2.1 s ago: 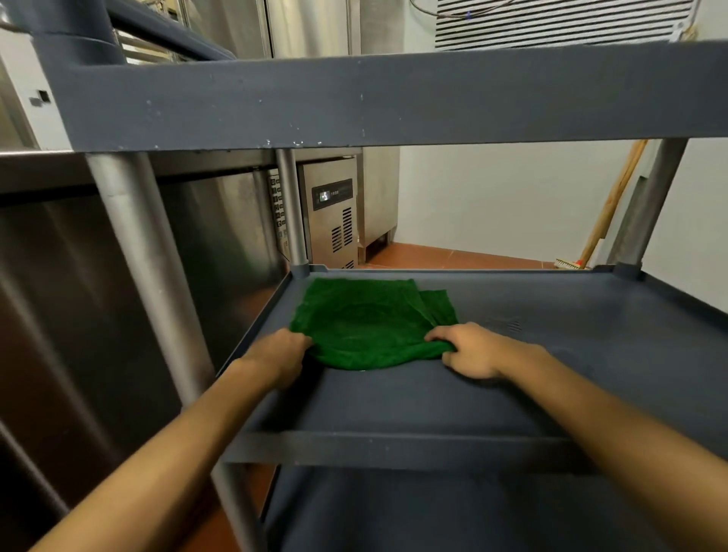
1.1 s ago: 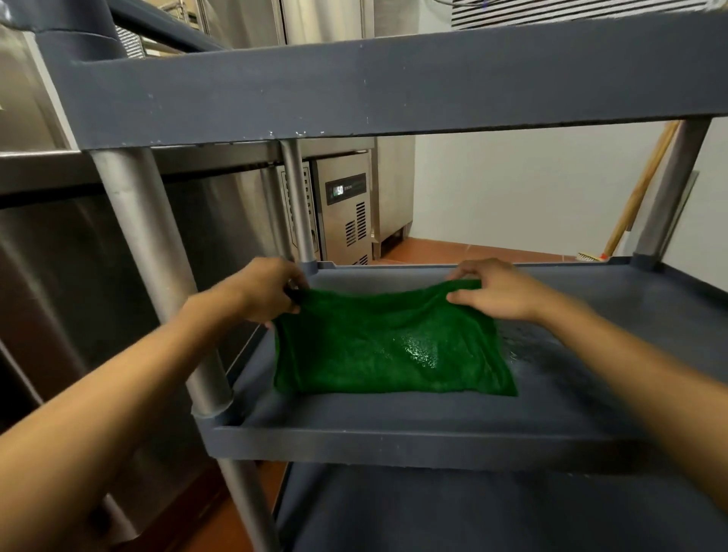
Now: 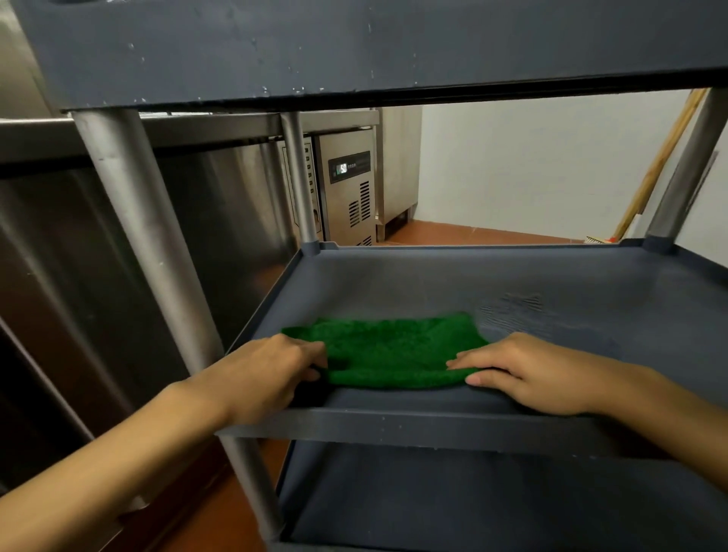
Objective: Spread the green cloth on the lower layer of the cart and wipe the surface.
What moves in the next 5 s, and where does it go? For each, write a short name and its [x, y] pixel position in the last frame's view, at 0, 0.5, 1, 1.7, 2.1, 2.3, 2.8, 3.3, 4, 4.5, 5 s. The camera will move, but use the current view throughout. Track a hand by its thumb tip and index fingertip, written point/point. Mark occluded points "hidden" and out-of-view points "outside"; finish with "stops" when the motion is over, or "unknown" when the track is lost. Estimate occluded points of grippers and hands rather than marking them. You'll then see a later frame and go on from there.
green cloth: [389, 352] [406, 383] [440, 289] [516, 200] [503, 253] [505, 256] [518, 285] [530, 328] [553, 381] [538, 368] [539, 377]
left hand: [312, 370]/[330, 366] [305, 362]/[315, 369] [342, 228]/[356, 220] [463, 187]/[463, 170] [458, 271]/[464, 266] [461, 273]/[463, 271] [467, 297]/[461, 302] [463, 343]/[456, 343] [466, 386]/[476, 386] [450, 319]/[454, 313] [485, 384]/[489, 354]
right hand: [466, 377]/[440, 364] [481, 370]/[467, 376] [514, 233]/[509, 247] [578, 176]/[569, 172] [557, 270]/[541, 261] [565, 274]/[549, 268] [585, 306]/[568, 297] [620, 357]/[597, 345] [669, 393]/[641, 391] [608, 329]/[593, 323] [614, 408]/[579, 374]

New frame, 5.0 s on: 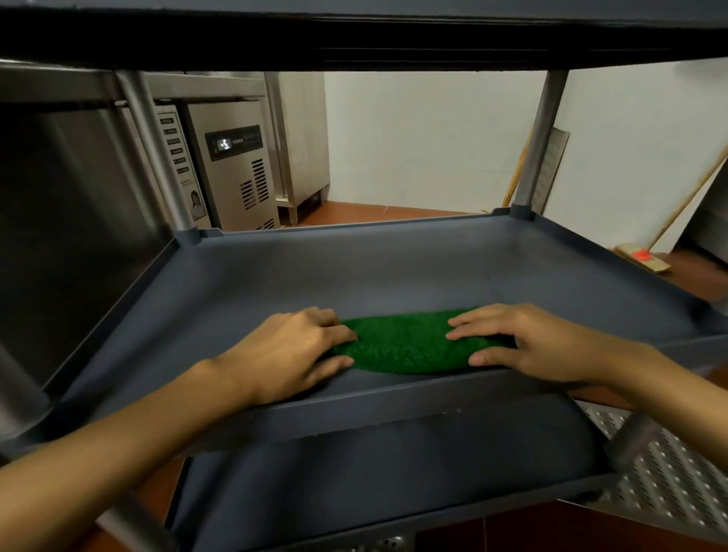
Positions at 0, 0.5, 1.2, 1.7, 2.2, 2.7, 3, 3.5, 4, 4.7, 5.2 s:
green cloth: [407, 343] [395, 364] [342, 347] [433, 260] [455, 215] [457, 233] [461, 244] [471, 268] [482, 306] [416, 353] [283, 381]
left hand: [356, 358]/[364, 327] [331, 361]/[316, 373] [282, 321]/[274, 339] [384, 259]/[372, 249] [429, 227]/[424, 210] [429, 243]/[433, 228] [432, 253]/[435, 242] [434, 278]/[436, 263] [436, 318]/[439, 298] [364, 372]/[383, 336] [212, 423]/[242, 377]
right hand: [469, 361]/[443, 335] [457, 330]/[465, 344] [408, 323]/[401, 328] [491, 242]/[481, 237] [502, 220]/[491, 212] [506, 241]/[485, 227] [514, 248]/[490, 236] [531, 275]/[502, 262] [553, 320]/[522, 306] [498, 366]/[476, 355] [355, 380]/[337, 369]

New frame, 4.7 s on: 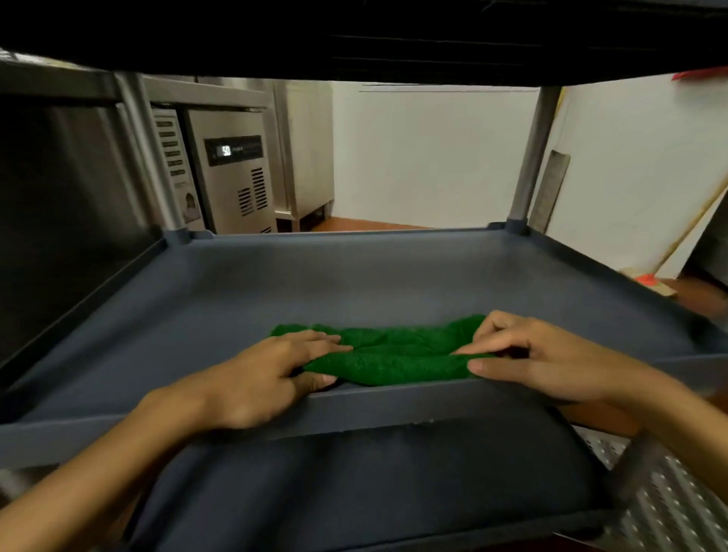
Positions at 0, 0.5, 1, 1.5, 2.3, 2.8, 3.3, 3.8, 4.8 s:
green cloth: [389, 354] [242, 374] [151, 384] [292, 365] [518, 344] [516, 252] [508, 247] [509, 257] [542, 321]
left hand: [333, 372]/[357, 336] [159, 413]/[199, 368] [54, 420]/[107, 369] [217, 395]/[246, 356] [467, 348]/[464, 336] [469, 224]/[461, 228] [478, 252]/[471, 248] [480, 259]/[473, 259] [497, 329]/[488, 321]
right hand: [472, 369]/[452, 358] [319, 377]/[303, 366] [222, 378]/[204, 365] [361, 365]/[334, 352] [585, 347]/[556, 337] [565, 222]/[552, 220] [541, 257]/[527, 238] [545, 265]/[525, 246] [600, 320]/[572, 315]

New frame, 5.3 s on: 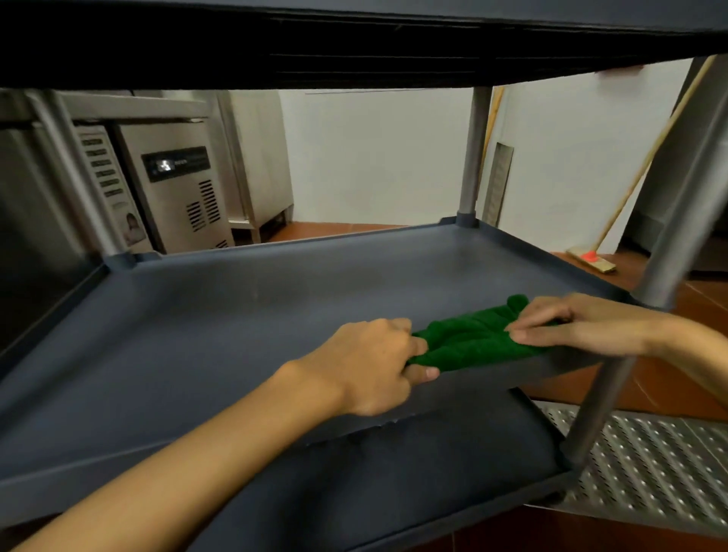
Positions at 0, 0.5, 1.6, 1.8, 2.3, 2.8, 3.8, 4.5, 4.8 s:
green cloth: [472, 339] [356, 369] [97, 419] [126, 381] [109, 403] [54, 395] [419, 253] [348, 254] [243, 312]
left hand: [435, 367]/[410, 371] [298, 403]/[298, 396] outside/[2, 429] outside [22, 374]/[48, 355] outside [97, 347]/[109, 345] [243, 276]/[236, 263] [193, 260]/[181, 268]
right hand: [513, 339]/[500, 341] [400, 372]/[386, 353] [124, 383]/[160, 394] [143, 331]/[153, 338] [141, 443]/[93, 365] outside [408, 249]/[435, 242] [327, 257]/[346, 253] [198, 281]/[211, 284]

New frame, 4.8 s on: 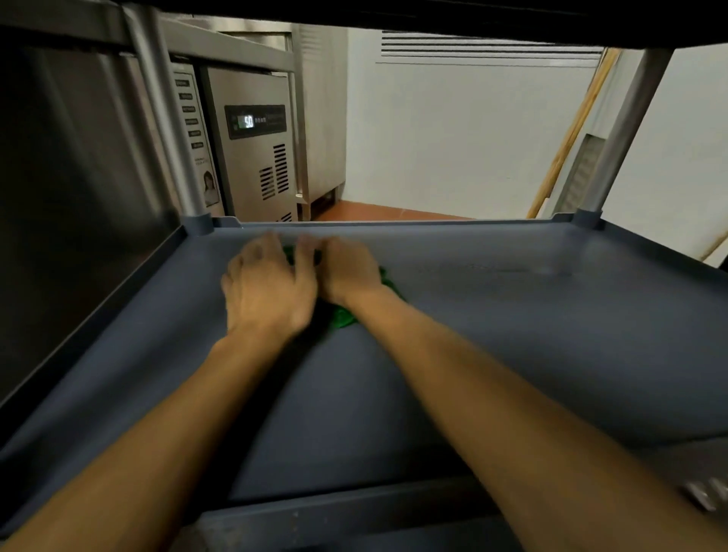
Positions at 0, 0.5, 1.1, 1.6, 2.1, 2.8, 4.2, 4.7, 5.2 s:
green cloth: [339, 303] [260, 335] [487, 263] [468, 271] [215, 371] [415, 270] [582, 291] [484, 229] [435, 310]
left hand: [306, 235]/[281, 243] [206, 208]/[215, 247] [285, 247]/[288, 258] [304, 236]/[305, 247] [200, 199]/[231, 230] [264, 241]/[286, 268] [540, 197]/[533, 222] [536, 223]/[516, 227] [472, 182]/[448, 203]
right hand: [294, 261]/[305, 265] [201, 329]/[215, 302] [486, 259]/[498, 256] [445, 253]/[460, 245] [159, 347]/[175, 336] [417, 261]/[426, 253] [581, 286]/[586, 268] [494, 237]/[496, 246] [432, 324]/[440, 316]

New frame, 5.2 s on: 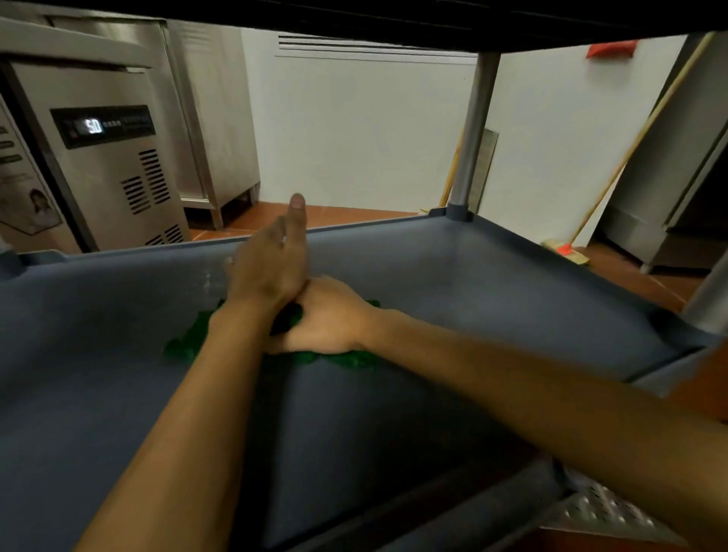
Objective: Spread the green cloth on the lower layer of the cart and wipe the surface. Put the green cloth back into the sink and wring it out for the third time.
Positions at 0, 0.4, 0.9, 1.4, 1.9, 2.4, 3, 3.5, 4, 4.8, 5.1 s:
green cloth: [284, 330] [442, 302] [327, 269] [21, 364] outside hidden hidden hidden hidden hidden hidden
left hand: [300, 196]/[300, 214] [251, 191]/[271, 215] outside/[18, 258] outside outside outside unknown
right hand: [280, 347]/[292, 336] [431, 303]/[432, 289] [320, 262]/[343, 269] outside outside unknown

